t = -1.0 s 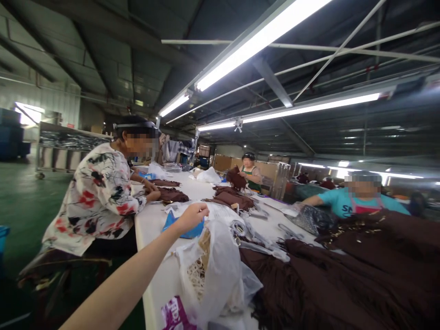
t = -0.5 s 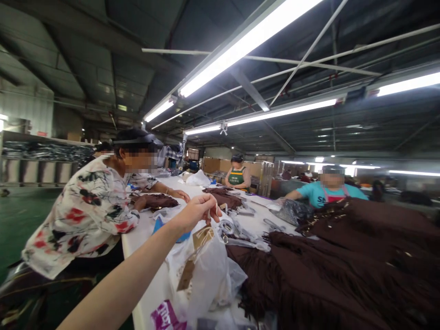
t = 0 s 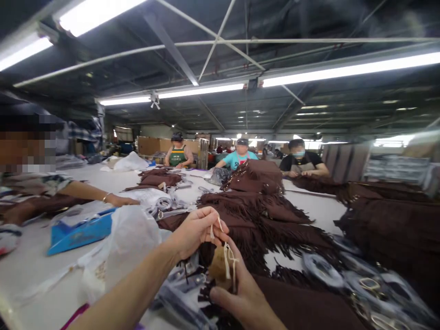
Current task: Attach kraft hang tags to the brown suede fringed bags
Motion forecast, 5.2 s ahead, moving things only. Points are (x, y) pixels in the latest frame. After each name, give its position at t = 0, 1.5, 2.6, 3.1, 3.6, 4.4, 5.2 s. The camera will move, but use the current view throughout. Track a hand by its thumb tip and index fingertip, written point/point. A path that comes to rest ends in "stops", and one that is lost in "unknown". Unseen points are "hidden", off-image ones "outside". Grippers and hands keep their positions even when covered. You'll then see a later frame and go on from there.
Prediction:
kraft hang tag with string: (220, 266) (236, 299) hidden hidden hidden hidden hidden
kraft hang tag with string: hidden (217, 287) (189, 258) (203, 277) (173, 238) (168, 247) (176, 265)
left hand: (222, 214)/(217, 223) (191, 257)/(192, 250) (186, 245)/(188, 250) (196, 252)/(197, 259) (166, 233)/(171, 230) (162, 235)/(167, 238) outside/(236, 316)
right hand: (214, 294)/(218, 252) (218, 272)/(227, 285) unknown

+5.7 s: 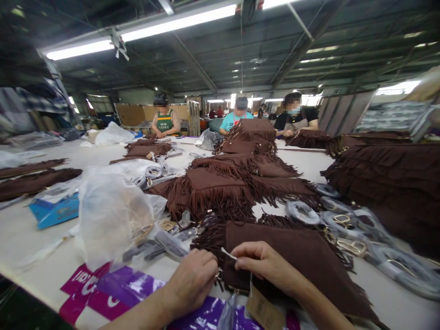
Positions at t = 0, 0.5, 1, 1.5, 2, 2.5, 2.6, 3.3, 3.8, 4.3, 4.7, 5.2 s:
brown suede fringed bag: (285, 264) (280, 257) (263, 255) (244, 251) (243, 249) (244, 249) (244, 249) (250, 250) (258, 250) (264, 250) (264, 248) (267, 251)
kraft hang tag with string: (264, 310) (263, 309) (261, 309) (255, 306) (254, 308) (249, 306) (249, 307) (245, 306) (239, 299) (240, 296) (240, 291) (236, 291)
left hand: (213, 274)/(215, 282) (209, 271)/(214, 275) (211, 273)/(213, 277) (207, 273)/(209, 274) (206, 272)/(208, 274) (207, 271)/(207, 272) (207, 271)/(207, 273) (205, 271)/(207, 270) (204, 258)/(212, 257) (209, 261)/(214, 264) (201, 246)/(198, 249) (204, 245)/(202, 247)
right hand: (236, 266)/(231, 265) (233, 266)/(236, 276) (230, 267)/(233, 277) (228, 262)/(229, 273) (226, 262)/(228, 273) (225, 262)/(224, 271) (225, 261)/(224, 270) (220, 262)/(222, 272) (218, 254)/(222, 263) (217, 254)/(222, 261) (216, 260)/(213, 260) (212, 254)/(216, 262)

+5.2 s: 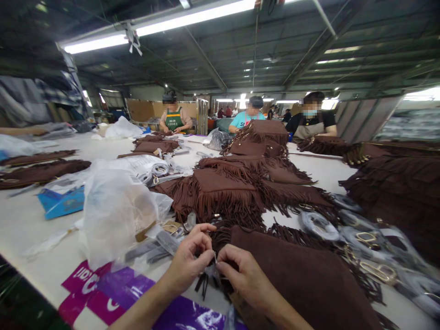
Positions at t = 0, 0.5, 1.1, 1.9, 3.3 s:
kraft hang tag with string: (246, 311) (246, 310) (234, 287) (234, 254) (194, 239)
left hand: (212, 253)/(209, 256) (221, 264)/(216, 275) (217, 257)/(212, 261) (209, 239)/(207, 249) (190, 228)/(187, 238)
right hand: (219, 265)/(224, 274) (223, 257)/(228, 269) (236, 272)/(226, 261) (232, 253)/(227, 256) (245, 294)/(237, 284)

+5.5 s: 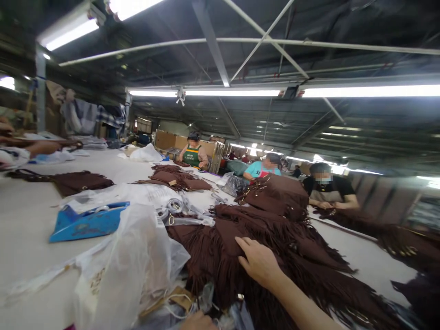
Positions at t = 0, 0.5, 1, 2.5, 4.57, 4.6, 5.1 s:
brown suede fringed bag: (247, 257) (301, 291) outside outside outside stops
kraft hang tag with string: (179, 299) (179, 299) (179, 299) (179, 299) (183, 298) (184, 299) (200, 296)

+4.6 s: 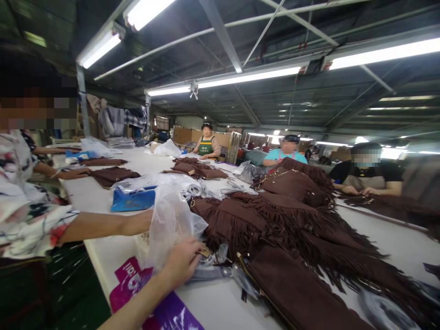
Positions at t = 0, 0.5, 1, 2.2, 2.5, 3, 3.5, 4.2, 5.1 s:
brown suede fringed bag: (297, 289) (297, 289) (297, 289) (297, 289) (297, 289) (297, 289) (297, 306) (290, 301) (293, 307)
kraft hang tag with string: (204, 251) (215, 246) (231, 238) outside outside hidden hidden hidden hidden
left hand: (197, 256)/(201, 258) (199, 254)/(206, 255) (232, 244)/(237, 234) outside outside outside outside outside outside

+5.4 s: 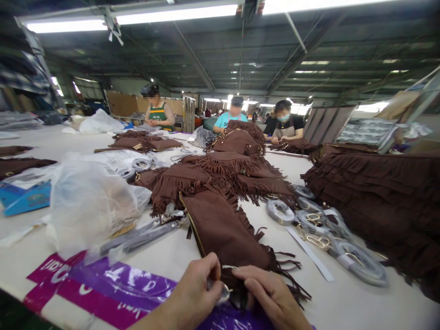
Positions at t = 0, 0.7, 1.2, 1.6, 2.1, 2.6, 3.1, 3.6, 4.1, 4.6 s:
brown suede fringed bag: (225, 234) (221, 234) (221, 236) (222, 237) (223, 245) (221, 244) (221, 242) (221, 241) (220, 241) (221, 235)
left hand: (215, 285)/(219, 287) (232, 287)/(242, 301) (219, 283)/(221, 290) (220, 316)/(226, 309) (208, 318)/outside (206, 318)/(211, 323) (204, 316)/(207, 309) (208, 315)/(210, 307) (209, 307)/(213, 315) (217, 271)/(219, 286)
right hand: (243, 282)/(231, 280) (241, 277)/(237, 282) (241, 275)/(236, 282) (238, 289)/(241, 306) (243, 326)/outside (236, 322)/outside (235, 317)/outside (227, 311)/(220, 320) (225, 315)/(220, 326) (221, 285)/(228, 302)

